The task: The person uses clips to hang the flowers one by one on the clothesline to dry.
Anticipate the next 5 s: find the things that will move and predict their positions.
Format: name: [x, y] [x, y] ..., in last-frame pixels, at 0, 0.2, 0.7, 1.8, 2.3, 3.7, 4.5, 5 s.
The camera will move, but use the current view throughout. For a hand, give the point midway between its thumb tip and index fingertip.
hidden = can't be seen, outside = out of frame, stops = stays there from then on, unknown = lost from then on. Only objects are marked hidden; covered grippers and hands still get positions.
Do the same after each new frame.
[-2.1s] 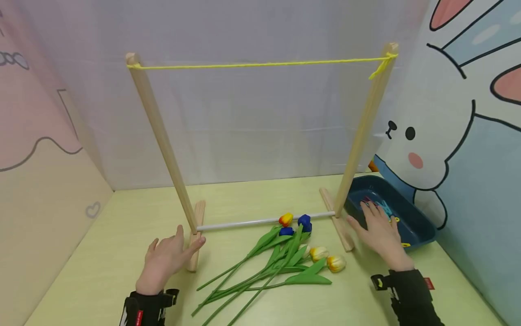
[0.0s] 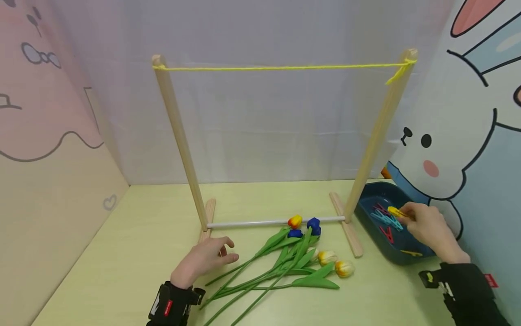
red-yellow tulip: [256, 257] [256, 257] [255, 257] [252, 251] [249, 235] [221, 191] [215, 194] [211, 179]
yellow clip: [396, 213] [372, 210] [325, 217] [333, 215] [339, 212] [341, 210] [331, 169] [310, 134]
left hand: [235, 254] [238, 262] [238, 273] [236, 267] [228, 250] [193, 203] [179, 188] [184, 163]
right hand: [397, 219] [369, 217] [324, 223] [332, 208] [338, 209] [345, 199] [333, 160] [307, 132]

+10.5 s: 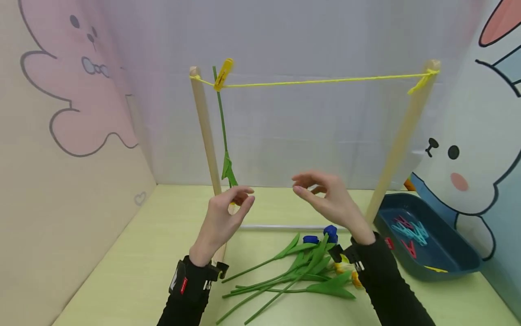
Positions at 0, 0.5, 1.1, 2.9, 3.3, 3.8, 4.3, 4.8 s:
red clip: [409, 248] [409, 248] hidden hidden [413, 229] [422, 222] [371, 209] [337, 212]
left hand: [254, 198] [266, 247] [269, 260] [268, 262] [268, 263] [268, 263] [266, 266] [264, 268]
right hand: [293, 185] [331, 216] [369, 226] unknown

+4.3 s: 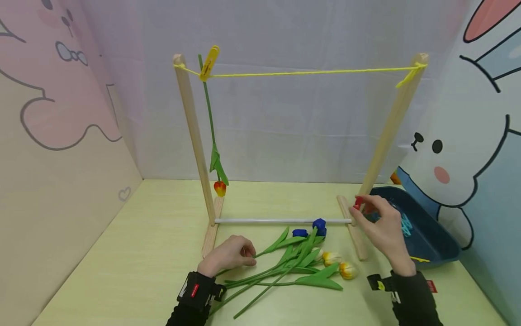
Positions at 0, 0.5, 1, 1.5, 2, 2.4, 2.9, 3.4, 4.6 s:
blue tulip: [261, 254] [261, 254] [261, 254] [258, 251] [257, 241] [252, 224] [249, 205] [235, 200] [243, 167]
red clip: [358, 203] [326, 206] [328, 206] [329, 208] [334, 206] [344, 200] [349, 198] [348, 199] [320, 155]
left hand: [255, 261] [253, 262] [251, 261] [248, 257] [246, 245] [242, 228] [239, 213] [220, 199] [239, 155]
right hand: [353, 204] [322, 207] [328, 202] [327, 204] [333, 203] [345, 198] [350, 197] [350, 197] [321, 154]

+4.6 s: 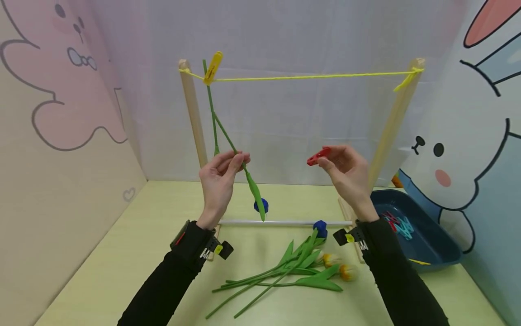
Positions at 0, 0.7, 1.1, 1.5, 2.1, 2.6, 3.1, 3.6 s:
blue tulip: [244, 168] [246, 146] [243, 141] [241, 137] stops
red clip: [318, 157] [297, 121] [284, 105] [263, 88] [252, 67] [248, 65] [243, 68] [238, 72]
left hand: [241, 156] [247, 133] [246, 128] [243, 125] stops
right hand: [320, 156] [299, 125] [283, 108] [263, 91] [250, 68] [249, 60] [244, 61] [242, 60]

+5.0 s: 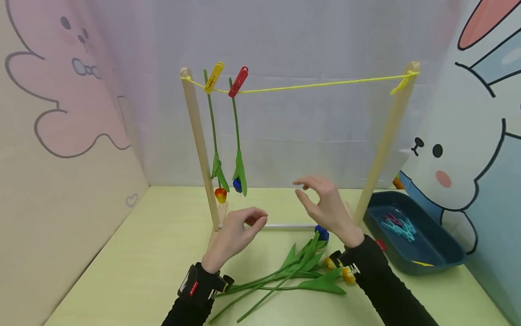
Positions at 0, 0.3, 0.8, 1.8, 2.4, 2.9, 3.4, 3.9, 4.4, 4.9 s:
left hand: [267, 219] [267, 244] [267, 258] stops
right hand: [295, 189] [312, 217] [334, 225] [399, 213] [386, 227] [386, 227] unknown

